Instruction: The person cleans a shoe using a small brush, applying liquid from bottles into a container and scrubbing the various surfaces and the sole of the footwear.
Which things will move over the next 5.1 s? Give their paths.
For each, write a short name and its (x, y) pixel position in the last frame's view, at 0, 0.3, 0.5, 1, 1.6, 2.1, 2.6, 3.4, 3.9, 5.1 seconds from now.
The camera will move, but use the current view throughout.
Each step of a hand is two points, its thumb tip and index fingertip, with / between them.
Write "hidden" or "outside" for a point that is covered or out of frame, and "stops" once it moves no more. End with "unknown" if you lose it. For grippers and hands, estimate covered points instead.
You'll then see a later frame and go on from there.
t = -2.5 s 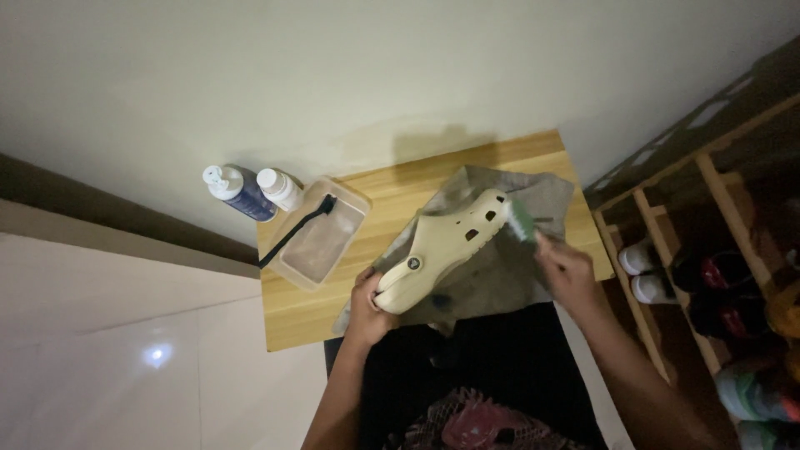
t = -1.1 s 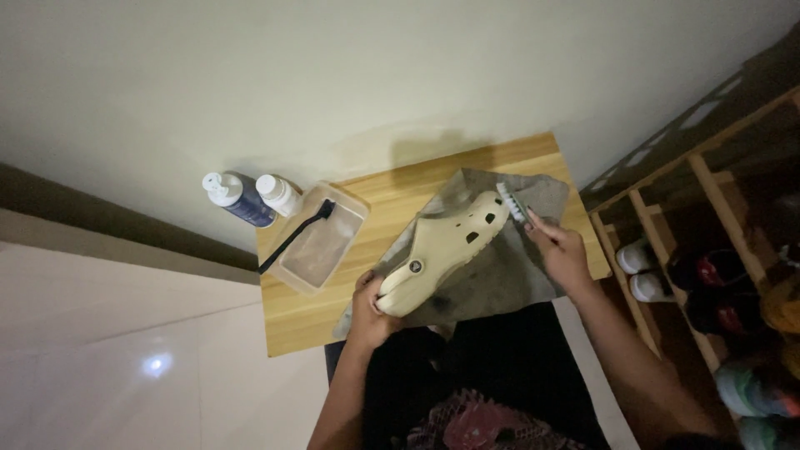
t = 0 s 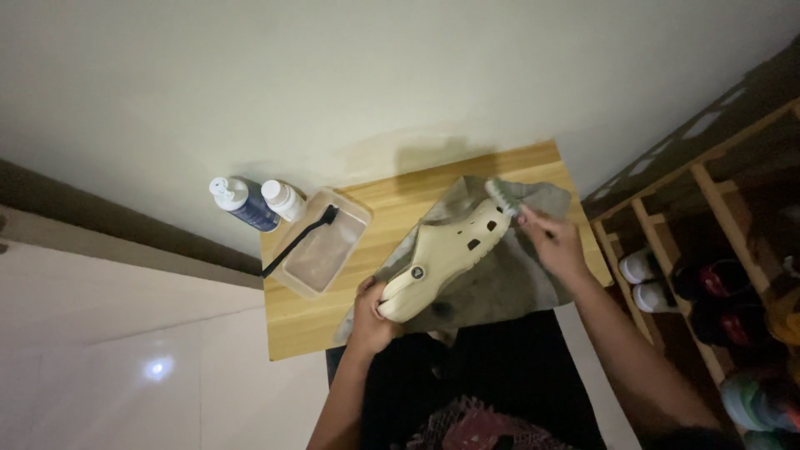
cream clog shoe: (444, 256) (443, 256) (443, 256) (442, 257) (447, 260) (450, 258) (452, 261) (439, 256) (443, 263) (462, 264)
green scrub brush with white bristles: (511, 206) (505, 209) (512, 204) (502, 202) (519, 211) (534, 228) (540, 236) (547, 213) (549, 246) (488, 231)
left hand: (411, 321)/(391, 307) (410, 314)/(391, 307) (409, 323)/(395, 303) (406, 324)/(396, 307) (402, 321)/(393, 302) (404, 311)/(396, 297) (401, 316)/(392, 300) (373, 312)/(384, 260) (388, 281)/(385, 273) (455, 324)/(451, 323)
right hand: (529, 222)/(522, 210) (519, 228)/(515, 216) (526, 217)/(517, 208) (517, 212)/(511, 200) (530, 229)/(528, 214) (550, 246)/(550, 234) (548, 248)/(548, 239) (560, 222)/(557, 205) (568, 255)/(556, 244) (496, 224)/(502, 255)

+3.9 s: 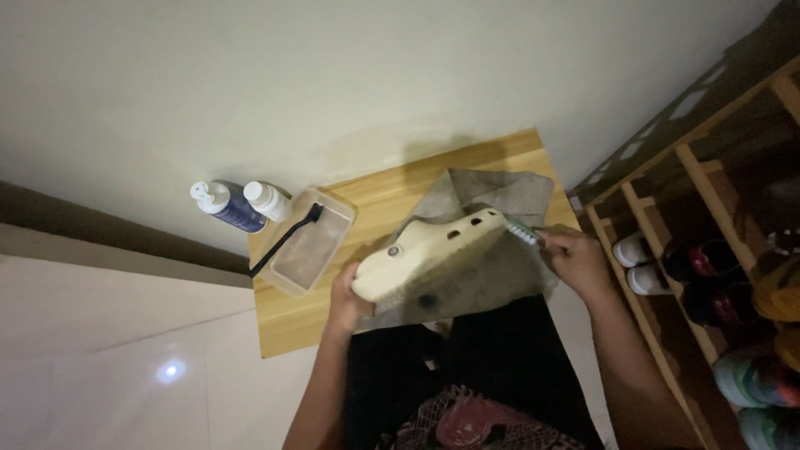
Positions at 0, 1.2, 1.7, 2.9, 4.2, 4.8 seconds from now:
cream clog shoe: (426, 256) (445, 256) stops
green scrub brush with white bristles: (530, 235) (468, 223) (467, 232) (506, 233) (493, 221) (471, 219)
left hand: (371, 277)/(371, 269) (439, 316)/(435, 316) (436, 317)/(434, 321) (433, 327)/(434, 318) stops
right hand: (549, 243)/(537, 233) (474, 215)/(484, 246) (492, 258)/(469, 230) (518, 263)/(506, 240) (504, 249)/(494, 235) (493, 244)/(474, 226)

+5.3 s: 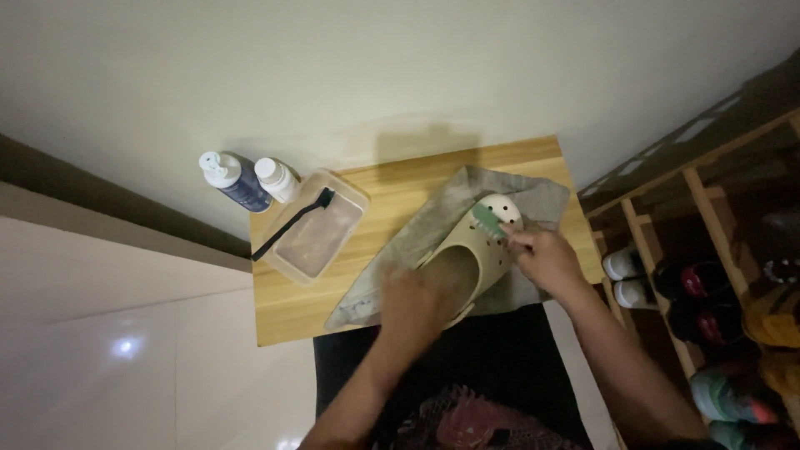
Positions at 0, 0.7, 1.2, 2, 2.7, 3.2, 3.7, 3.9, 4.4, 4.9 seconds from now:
cream clog shoe: (465, 259) (477, 266) (480, 273) (474, 270) (473, 271) (476, 272) stops
green scrub brush with white bristles: (498, 228) (561, 222) (566, 248) (559, 239) (526, 265) (523, 266) (529, 246) (566, 231) stops
left hand: (449, 302)/(438, 287) (497, 287)/(498, 282) (508, 296)/(512, 289) (496, 289)/(503, 285) (498, 288)/(503, 284) (501, 290)/(508, 287) (499, 288)/(507, 283) stops
right hand: (516, 250)/(505, 249) (574, 247)/(569, 221) (573, 278)/(566, 257) (569, 273)/(562, 249) (561, 279)/(555, 248) (532, 294)/(517, 275) (567, 266)/(560, 245) (574, 262)/(570, 238) (573, 268)/(567, 238) (571, 259)/(572, 234)

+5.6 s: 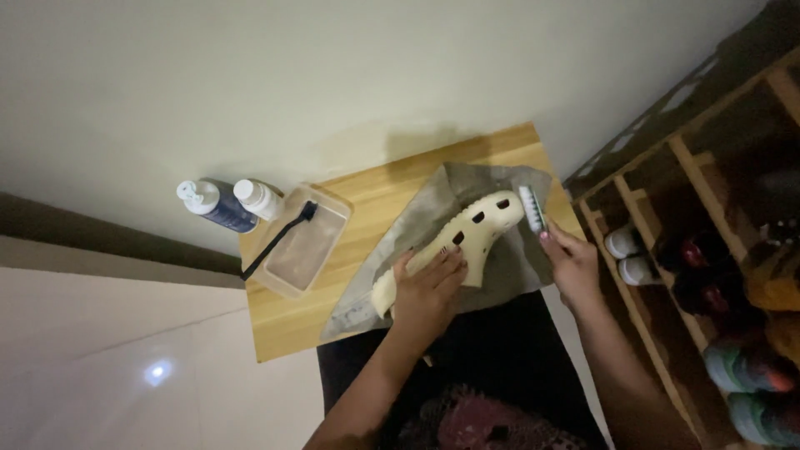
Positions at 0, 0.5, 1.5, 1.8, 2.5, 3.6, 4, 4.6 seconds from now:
cream clog shoe: (450, 252) (453, 252) (456, 255) (452, 253) (457, 254) (505, 212) (473, 250) (499, 242)
green scrub brush with white bristles: (536, 219) (536, 214) (542, 223) (545, 226) (538, 225) (572, 208) (528, 243) (512, 272)
left hand: (460, 272)/(468, 266) (467, 277)/(472, 270) (470, 280)/(478, 274) (465, 279)/(471, 275) (471, 284)/(477, 275) (492, 239)/(461, 193) (478, 277)/(452, 254) (497, 264)/(488, 248)
right hand: (541, 233)/(546, 217) (543, 225)/(541, 207) (554, 233)/(554, 216) (554, 243)/(553, 221) (546, 244)/(546, 224) (574, 236)/(582, 214) (549, 268)/(541, 246) (552, 309)/(524, 280)

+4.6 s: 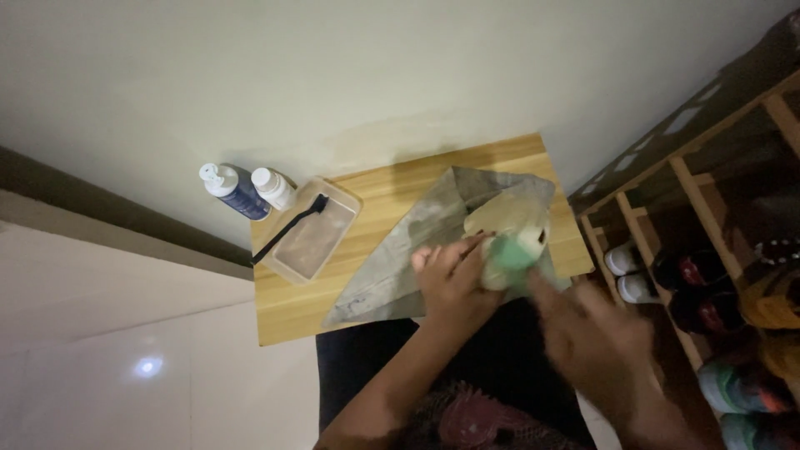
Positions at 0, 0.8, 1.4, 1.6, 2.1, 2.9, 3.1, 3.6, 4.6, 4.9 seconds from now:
cream clog shoe: (506, 235) (537, 231) (529, 231) (532, 233) (534, 234) (529, 232) (531, 233) (499, 253) (507, 257) (517, 263)
green scrub brush with white bristles: (518, 265) (584, 264) (593, 236) (600, 237) (611, 233) (619, 279) (604, 283) (524, 299) (561, 296) (594, 279)
left hand: (503, 256)/(495, 240) (548, 245)/(541, 241) (545, 253)/(541, 227) (546, 258)/(542, 237) (550, 252)/(545, 236) (529, 259)/(537, 237) (537, 255)/(538, 237) (500, 286)/(482, 266) (510, 289)/(504, 274) (514, 293)/(522, 290)
right hand: (554, 302)/(529, 273) (602, 290)/(598, 296) (610, 265)/(605, 243) (627, 269)/(608, 250) (628, 265)/(616, 249) (641, 311)/(635, 286) (621, 314)/(613, 290) (553, 315)/(534, 302) (586, 321)/(577, 303) (620, 304)/(612, 280)

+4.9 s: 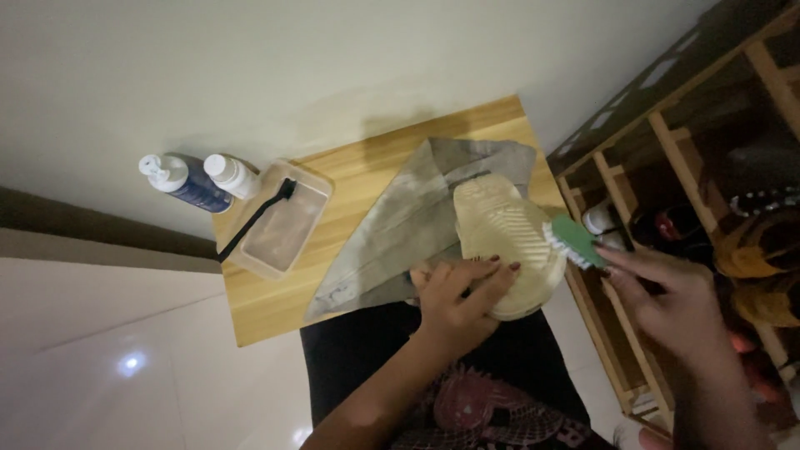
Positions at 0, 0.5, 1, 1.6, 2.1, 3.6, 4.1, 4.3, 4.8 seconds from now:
cream clog shoe: (506, 243) (507, 247) (495, 243) (492, 230) (489, 237) (487, 244) (481, 242) (481, 241) (499, 236)
green scrub brush with white bristles: (584, 250) (565, 252) (552, 234) (514, 264) (531, 226) (531, 229) (529, 233) (533, 249) (559, 236)
left hand: (504, 274)/(513, 272) (481, 290)/(509, 286) (485, 276)/(485, 268) (481, 263)/(479, 261) (480, 268)/(486, 260) (464, 278)/(477, 268) (458, 270)/(469, 263) (450, 272)/(470, 260) (478, 269)/(503, 257)
right hand: (612, 274)/(603, 250) (590, 280)/(581, 254) (574, 257)/(567, 235) (550, 299)/(529, 276) (564, 258)/(544, 240) (553, 248)/(538, 227) (555, 253)/(537, 229) (561, 277)/(545, 249) (591, 274)/(576, 244)

